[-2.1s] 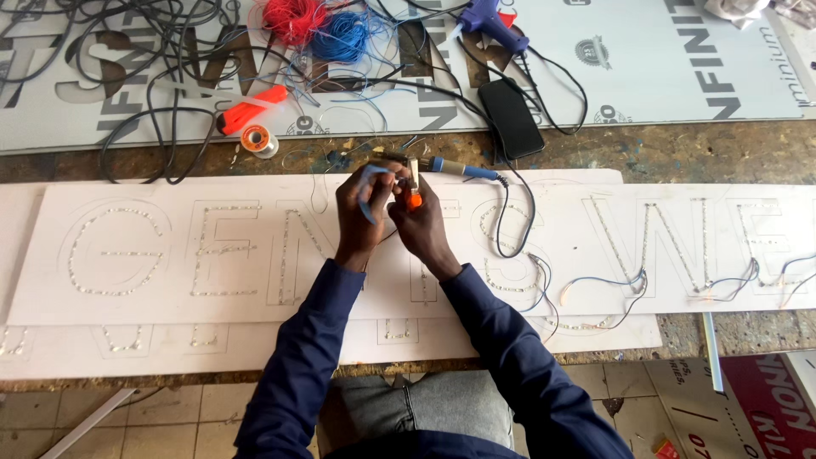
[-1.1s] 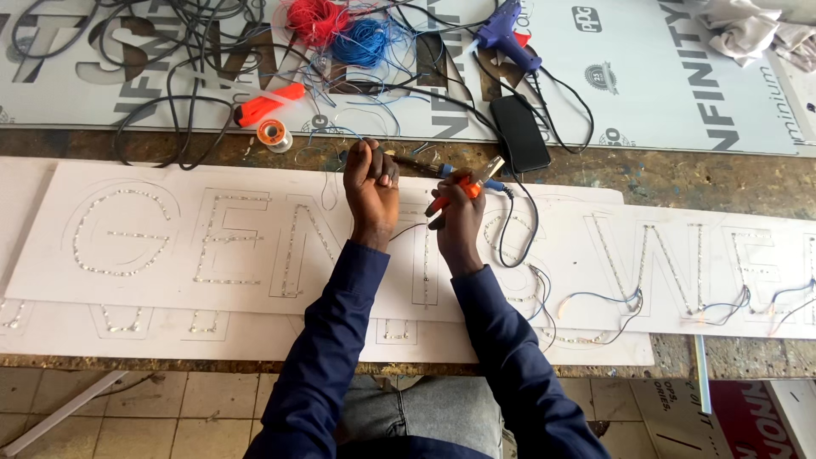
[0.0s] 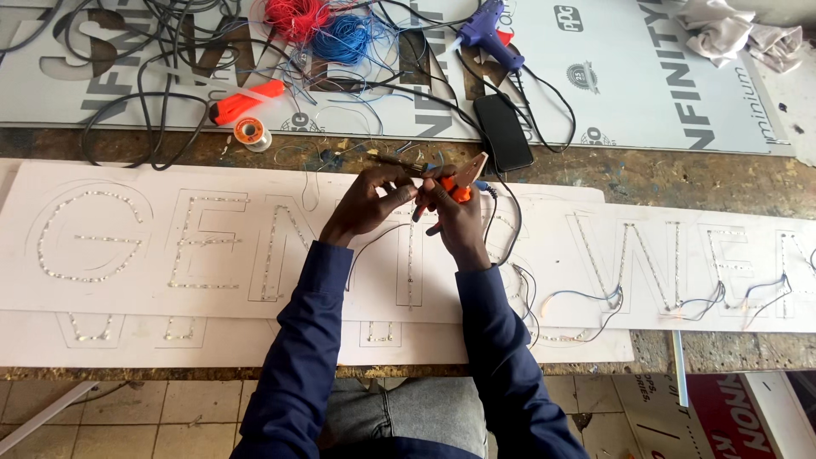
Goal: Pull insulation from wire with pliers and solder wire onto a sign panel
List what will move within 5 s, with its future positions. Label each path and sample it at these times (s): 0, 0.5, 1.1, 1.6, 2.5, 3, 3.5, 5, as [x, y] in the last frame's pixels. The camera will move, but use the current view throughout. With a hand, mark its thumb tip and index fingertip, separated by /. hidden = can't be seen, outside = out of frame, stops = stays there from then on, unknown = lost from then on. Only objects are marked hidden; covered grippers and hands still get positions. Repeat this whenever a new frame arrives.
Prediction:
orange-handled pliers: [456, 187] [441, 194] [439, 193] [437, 191] [435, 190] [427, 191] [423, 193] [442, 185]
left hand: [415, 189]/[416, 196] [429, 178]/[434, 174] [411, 165]/[413, 163] [418, 171]/[420, 164] [426, 179]/[428, 154] [418, 183]/[412, 132] [416, 186]/[414, 135] [407, 174]/[412, 156]
right hand: [424, 183]/[425, 174] [405, 191]/[415, 194] [392, 191]/[402, 189] [402, 183]/[409, 186] [416, 184]/[421, 161] [414, 187]/[419, 159] [408, 189]/[413, 165] [406, 188]/[419, 186]

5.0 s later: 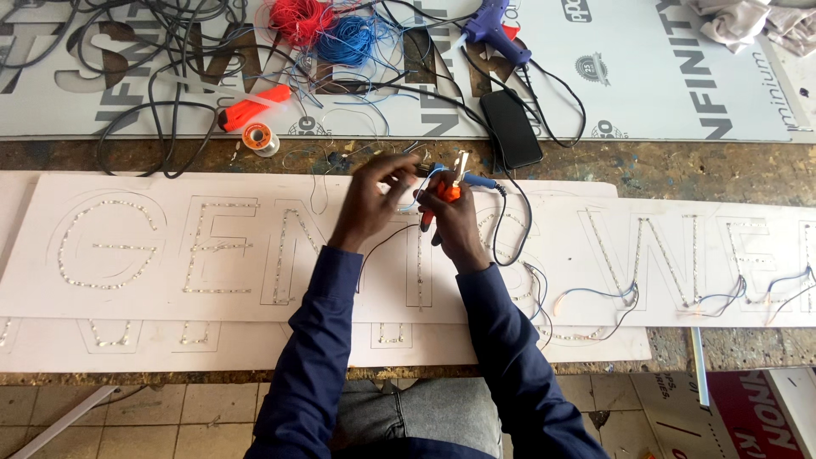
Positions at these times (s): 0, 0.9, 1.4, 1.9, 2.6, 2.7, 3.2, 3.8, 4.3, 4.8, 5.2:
orange-handled pliers: [450, 186] [423, 194] [416, 199] [450, 206] [564, 187] [560, 183] [530, 180] [536, 180] [536, 179] [466, 184] [452, 193]
short blue wire: hidden [371, 141] [366, 137] [323, 133] [357, 144] [364, 145] [431, 213] [431, 261] stops
short black wire: [379, 244] [379, 244] [379, 244] [379, 244] [379, 244] [379, 244] [379, 244] [406, 238] [411, 222] [420, 186] hidden
left hand: [414, 176]/[418, 158] [402, 156]/[412, 152] [386, 155]/[404, 158] [347, 152]/[368, 149] [385, 154]/[401, 156] [392, 155]/[407, 157] [439, 213]/[445, 227] [413, 232]/[413, 226] [420, 194]/[421, 192] [430, 182]/[436, 174] [441, 197]/[446, 192]
right hand: [413, 190]/[427, 187] [399, 211]/[403, 202] [407, 208]/[405, 202] [425, 198]/[436, 203] [583, 177]/[571, 159] [579, 178]/[559, 160] [522, 175]/[525, 154] [528, 177]/[535, 157] [535, 176]/[534, 152] [439, 187]/[450, 160] [436, 188]/[443, 170]

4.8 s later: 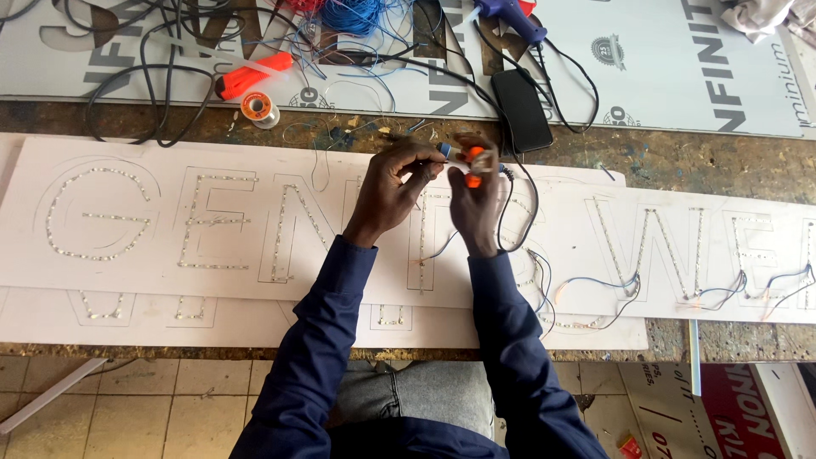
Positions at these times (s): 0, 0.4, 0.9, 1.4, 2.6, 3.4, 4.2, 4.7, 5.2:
orange-handled pliers: [476, 166] [460, 175] [460, 178] [460, 176] [433, 184] [458, 172] [444, 172] stops
short black wire: [451, 162] hidden hidden hidden [411, 121] [391, 124] [417, 136] [441, 138] [436, 155]
left hand: [440, 162]/[446, 154] [451, 178]/[456, 173] [449, 178]/[453, 179] [445, 174]/[443, 174] [409, 140]/[422, 150] [396, 132]/[406, 131] [414, 141]/[413, 133] [424, 147]/[426, 145] [436, 163]/[437, 166]
right hand: [447, 168]/[460, 139] [443, 169]/[453, 150] [447, 178]/[457, 158] [448, 173]/[460, 166] [404, 181]/[414, 182] [432, 180]/[441, 152] [415, 182]/[419, 154] [423, 172]/[427, 156] [423, 165]/[427, 154]

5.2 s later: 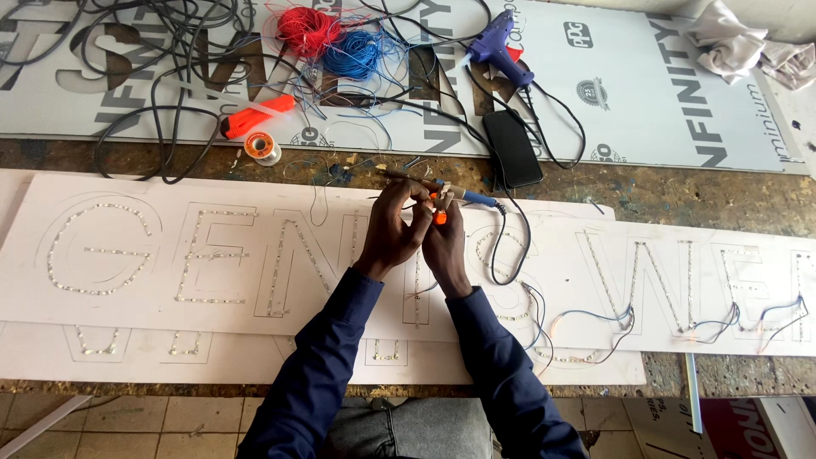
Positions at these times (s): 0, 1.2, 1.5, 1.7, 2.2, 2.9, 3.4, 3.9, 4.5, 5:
orange-handled pliers: [441, 209] [443, 209] [440, 208] [441, 207] [426, 216] [421, 213] [425, 216] [493, 207] [517, 194] [535, 193]
short black wire: [425, 199] [423, 190] [406, 179] [403, 175] [382, 164] [371, 160] [352, 165] [337, 166] [362, 164] [384, 163]
left hand: [429, 200]/[430, 203] [427, 194]/[425, 191] [426, 187]/[400, 194] [430, 188]/[436, 174] [396, 179]/[416, 179] [385, 167]/[400, 174] [363, 169]/[377, 173] [352, 168]/[365, 169] [369, 173]/[380, 172] [391, 173]/[409, 179]
right hand: [416, 202]/[420, 191] [429, 202]/[432, 203] [414, 209]/[423, 209] [417, 208]/[423, 206] [407, 233]/[409, 217] [406, 215]/[410, 210] [409, 221]/[413, 213] [459, 203]/[478, 197] [494, 189]/[511, 159] [503, 190]/[537, 165]

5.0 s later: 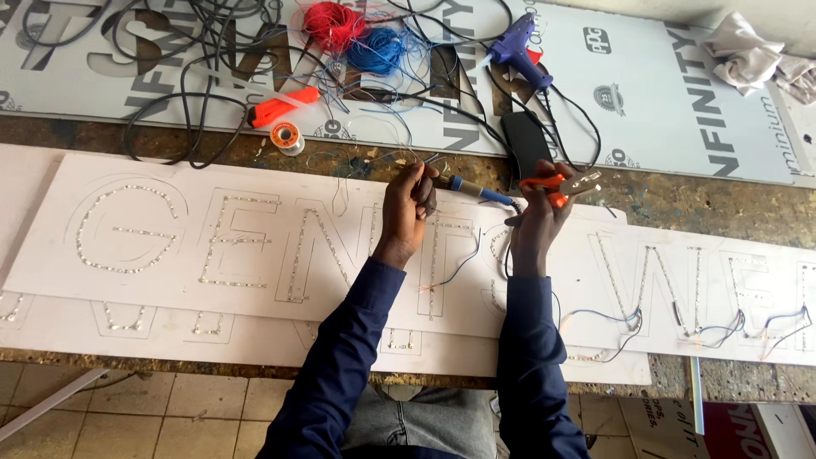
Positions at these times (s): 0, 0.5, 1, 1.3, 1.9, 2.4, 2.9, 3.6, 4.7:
orange-handled pliers: [558, 190] [535, 191] [534, 209] [545, 245] [556, 253] stops
blue soldering iron: [468, 189] [468, 189] [468, 189] [468, 189] [469, 188] [486, 179] [485, 170] [450, 176] [424, 191]
short black wire: [414, 154] [431, 160] [443, 181] [427, 207] [398, 200] [379, 182] [354, 176] [322, 170] [327, 171]
left hand: [421, 164]/[438, 171] [438, 171]/[455, 182] [447, 190]/[455, 198] [423, 221]/[423, 235] [396, 211]/[401, 209] [376, 198]/[385, 182] [300, 163]/[302, 159] [321, 171]/[321, 167] [322, 175]/[325, 171]
right hand: [527, 186]/[562, 163] [524, 171]/[531, 167] [514, 204]/[528, 195] [526, 252]/[552, 233] [480, 205]/[494, 183] [493, 201]/[497, 187] [497, 167]/[500, 164] [464, 174]/[455, 166] [429, 193]/[430, 182]

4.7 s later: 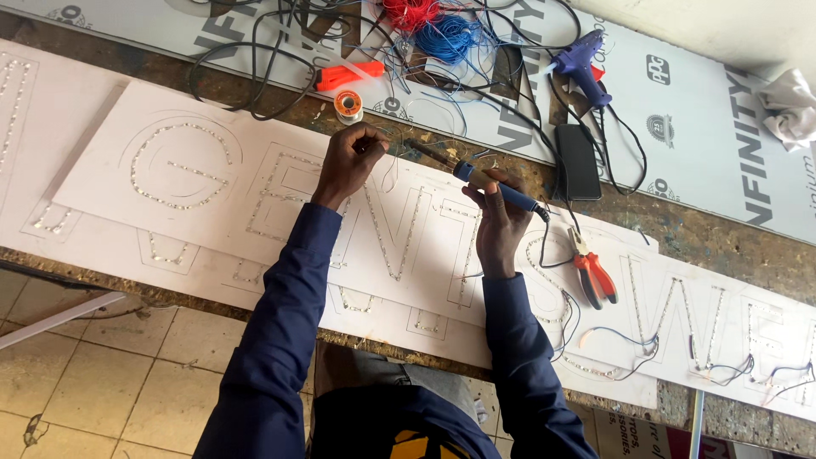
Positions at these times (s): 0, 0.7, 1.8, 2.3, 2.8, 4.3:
blue soldering iron: [479, 180] [482, 181] [540, 192] [530, 196] [523, 196] [485, 180]
right hand: [492, 181]/[493, 171] [496, 184]/[496, 175] [562, 195]/[549, 183] [558, 198]/[538, 189] [556, 197]/[532, 188] [505, 178]/[497, 175]

